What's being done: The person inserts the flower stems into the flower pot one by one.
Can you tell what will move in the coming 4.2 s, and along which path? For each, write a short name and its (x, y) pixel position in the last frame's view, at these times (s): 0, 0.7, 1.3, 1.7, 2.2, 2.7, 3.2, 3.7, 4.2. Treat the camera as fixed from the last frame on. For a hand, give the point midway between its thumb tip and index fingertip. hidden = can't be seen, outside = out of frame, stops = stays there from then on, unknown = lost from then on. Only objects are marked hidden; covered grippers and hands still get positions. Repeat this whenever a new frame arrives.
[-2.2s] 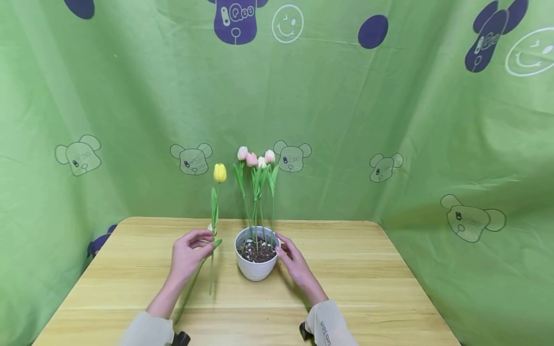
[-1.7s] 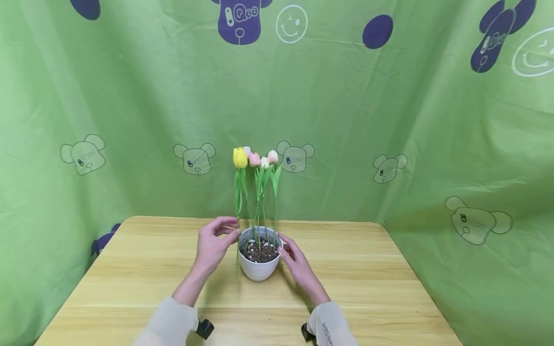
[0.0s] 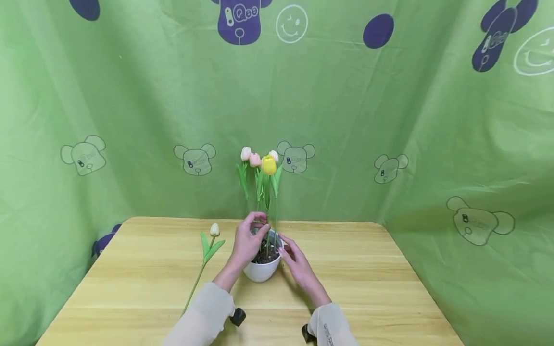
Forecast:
left hand: (282, 221) (283, 224) (283, 224) (282, 224) (280, 222) (279, 222) (279, 222) (279, 220) (254, 226)

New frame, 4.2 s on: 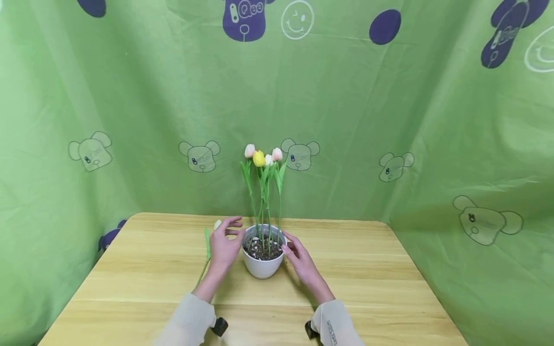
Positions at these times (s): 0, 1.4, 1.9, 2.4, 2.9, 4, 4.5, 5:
white artificial tulip: (208, 260) (210, 262) (206, 264) (206, 260) (209, 250) (233, 214) (249, 199) (259, 192)
left hand: (258, 224) (219, 274) (220, 275) (219, 271) (222, 262) (245, 234) (260, 219) (271, 212)

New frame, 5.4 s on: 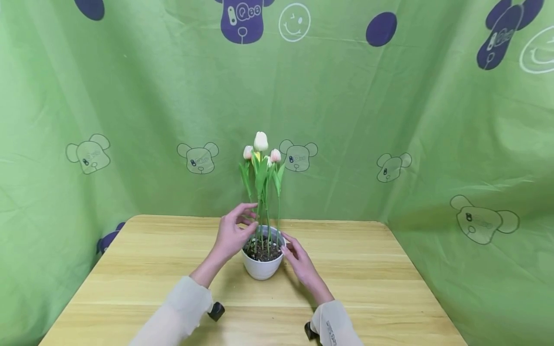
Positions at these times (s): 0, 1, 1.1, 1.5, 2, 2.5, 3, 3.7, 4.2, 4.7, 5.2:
white artificial tulip: (259, 195) (260, 208) stops
left hand: (272, 214) (274, 227) (273, 228) (273, 230) (272, 231) (273, 231) (273, 231) (273, 228) (270, 229) (259, 238) (257, 242)

